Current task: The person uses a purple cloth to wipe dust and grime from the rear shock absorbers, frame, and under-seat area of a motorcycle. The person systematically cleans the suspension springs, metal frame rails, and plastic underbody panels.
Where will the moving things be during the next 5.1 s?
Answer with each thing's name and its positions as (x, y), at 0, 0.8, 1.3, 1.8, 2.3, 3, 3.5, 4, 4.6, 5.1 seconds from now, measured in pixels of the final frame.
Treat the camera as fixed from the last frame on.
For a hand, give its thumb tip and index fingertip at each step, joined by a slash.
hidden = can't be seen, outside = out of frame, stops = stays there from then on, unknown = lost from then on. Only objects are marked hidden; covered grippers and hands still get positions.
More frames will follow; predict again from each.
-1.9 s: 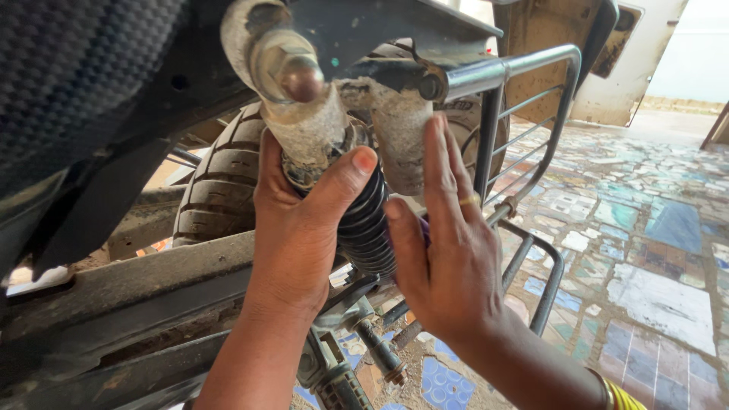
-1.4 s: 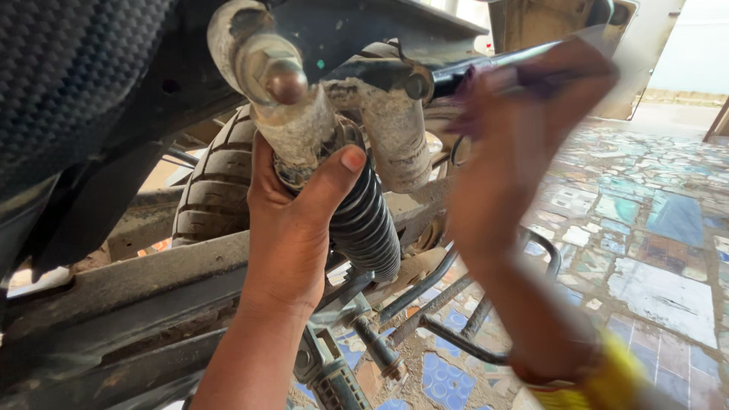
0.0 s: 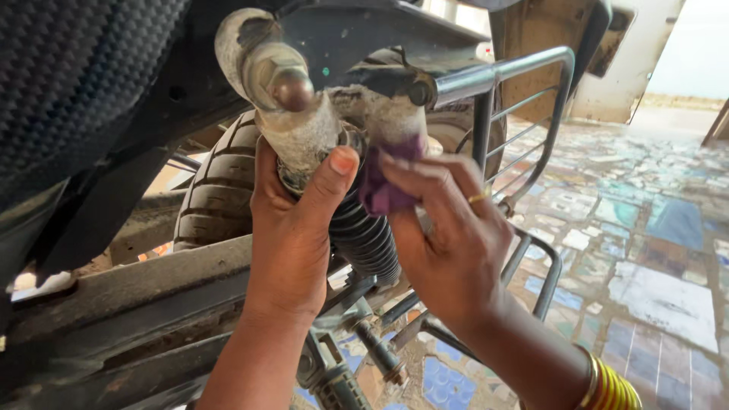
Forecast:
purple cloth: (387, 178) (410, 243) (408, 226) (412, 213) (448, 208) (487, 206) (491, 166) (498, 127) (493, 138) (503, 129)
left hand: (343, 154)/(313, 106) (358, 181)/(306, 133) (389, 252)/(353, 187) (390, 265)/(363, 223) (388, 257)/(351, 215) (386, 249)/(340, 212) (388, 251)/(320, 224) (388, 250)/(310, 218) (383, 251)/(314, 217) (382, 249)/(325, 222)
right hand: (402, 195)/(394, 161) (414, 250)/(406, 236) (408, 233)/(405, 218) (411, 211)/(402, 200) (438, 218)/(448, 203) (482, 214)/(488, 204) (489, 181)/(494, 173) (506, 131)/(504, 121) (507, 147)/(496, 145) (515, 136)/(505, 117)

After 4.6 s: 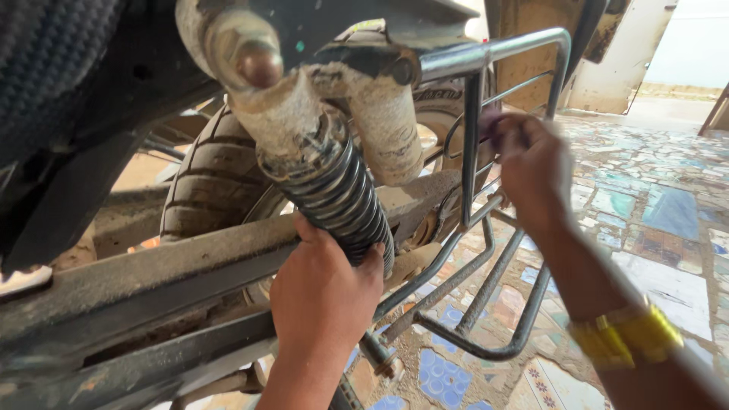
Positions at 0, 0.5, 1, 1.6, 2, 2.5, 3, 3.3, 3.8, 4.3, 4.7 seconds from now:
purple cloth: (492, 123) (503, 112) (484, 161) (493, 140) (498, 128) (537, 119) (527, 119) (511, 137) (504, 89) (455, 129) (495, 160)
left hand: (376, 247)/(302, 212) (375, 244)/(314, 218) (376, 249)/(307, 213) (379, 245)/(315, 213) (381, 244)/(324, 217) (385, 249)/(321, 214) (381, 251)/(309, 213) (381, 251)/(313, 212) (375, 250)/(314, 217) (377, 254)/(310, 217) (379, 252)/(304, 216)
right hand: (507, 132)/(496, 130) (515, 120)/(505, 100) (487, 169)/(459, 149) (493, 162)/(478, 136) (501, 152)/(506, 119) (542, 124)/(554, 111) (538, 94)/(528, 98) (529, 114)/(515, 119) (558, 53)/(525, 51) (493, 100)/(464, 96) (475, 181)/(479, 146)

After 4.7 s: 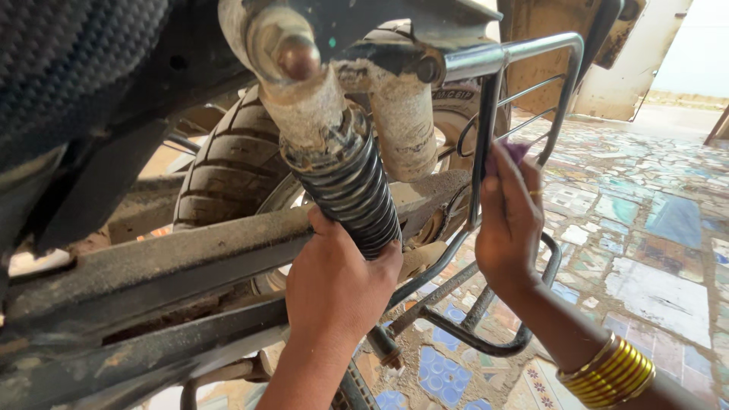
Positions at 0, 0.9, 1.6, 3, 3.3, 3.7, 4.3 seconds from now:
purple cloth: (508, 156) (510, 155) (501, 176) (421, 254) (397, 302) hidden hidden
left hand: (393, 243)/(318, 206) (394, 243)/(329, 211) (384, 247)/(310, 202) (368, 276)/(362, 267) (369, 270)/(371, 248) (365, 265)/(369, 248) (352, 275)/(366, 250)
right hand: (488, 176)/(492, 142) (527, 146)/(520, 147) (488, 184)/(499, 179) (426, 276)/(428, 257) (407, 329)/(395, 317) (407, 308)/(389, 278) (388, 315)/(382, 290)

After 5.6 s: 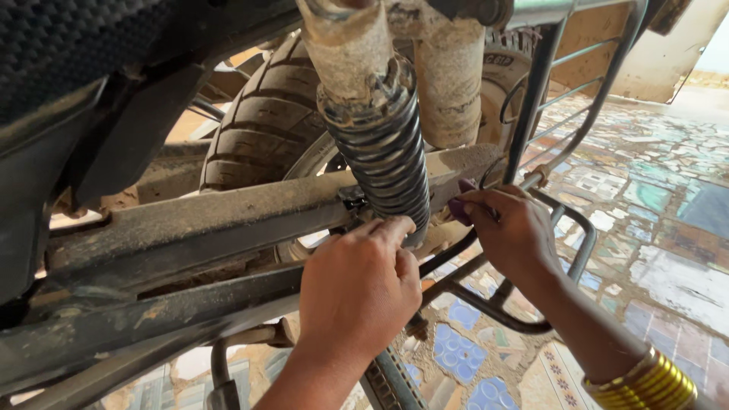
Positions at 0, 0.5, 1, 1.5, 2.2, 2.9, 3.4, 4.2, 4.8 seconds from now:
purple cloth: (461, 204) (439, 167) (435, 180) (419, 82) (408, 202) (374, 186) (394, 205) (355, 127) (375, 112)
left hand: (396, 249)/(407, 226) (396, 244)/(389, 230) (400, 248)/(386, 220) (398, 239)/(363, 196) (389, 245)/(319, 159) (401, 243)/(312, 149) (394, 254)/(321, 158) (395, 242)/(328, 158) (371, 190)/(364, 109)
right hand: (465, 210)/(459, 200) (440, 192)/(454, 173) (449, 163)/(445, 160) (434, 104)/(445, 102) (418, 181)/(423, 198) (368, 189)/(383, 181) (399, 198)/(412, 194) (357, 157)/(352, 142) (381, 143)/(407, 139)

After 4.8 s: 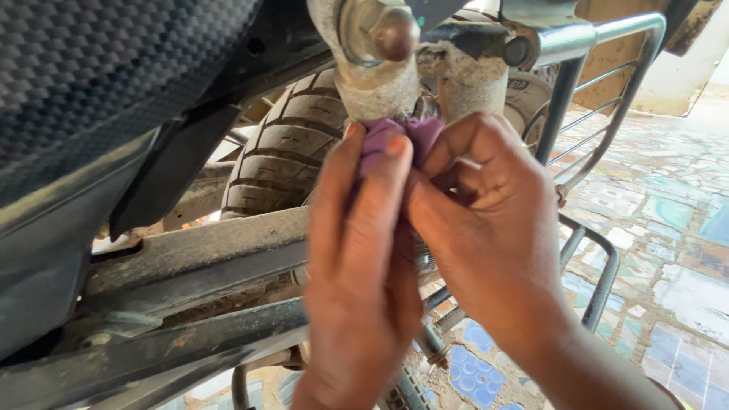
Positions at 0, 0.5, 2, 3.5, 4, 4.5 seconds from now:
purple cloth: (399, 142) (334, 139) (382, 112) (428, 233) (430, 233) (438, 292)
left hand: (395, 214)/(392, 144) (309, 109)/(328, 108) (375, 126)/(338, 95) (428, 233)/(397, 237) (426, 245)/(401, 229) (413, 236)/(394, 211)
right hand: (403, 169)/(427, 165) (443, 236)/(451, 248) (447, 239)/(449, 250) (450, 255)/(465, 260) (440, 255)/(447, 238) (435, 231)/(436, 217)

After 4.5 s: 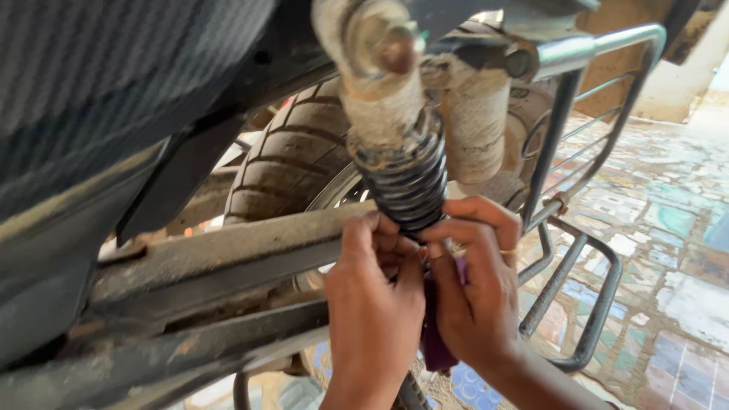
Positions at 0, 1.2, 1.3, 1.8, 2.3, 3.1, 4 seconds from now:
purple cloth: (440, 307) (448, 229) (460, 236) (458, 244) hidden hidden hidden
left hand: (414, 251)/(395, 226) (400, 261)/(374, 185) (406, 256)/(378, 180) (411, 265)/(370, 181) (414, 272)/(361, 192) (411, 278)/(359, 195) (458, 369)/(447, 362)
right hand: (436, 246)/(437, 232) (443, 259)/(462, 222) (451, 245)/(467, 222) (454, 250)/(453, 238) (451, 320)/(444, 303) (525, 278)/(480, 245) (504, 279)/(474, 266)

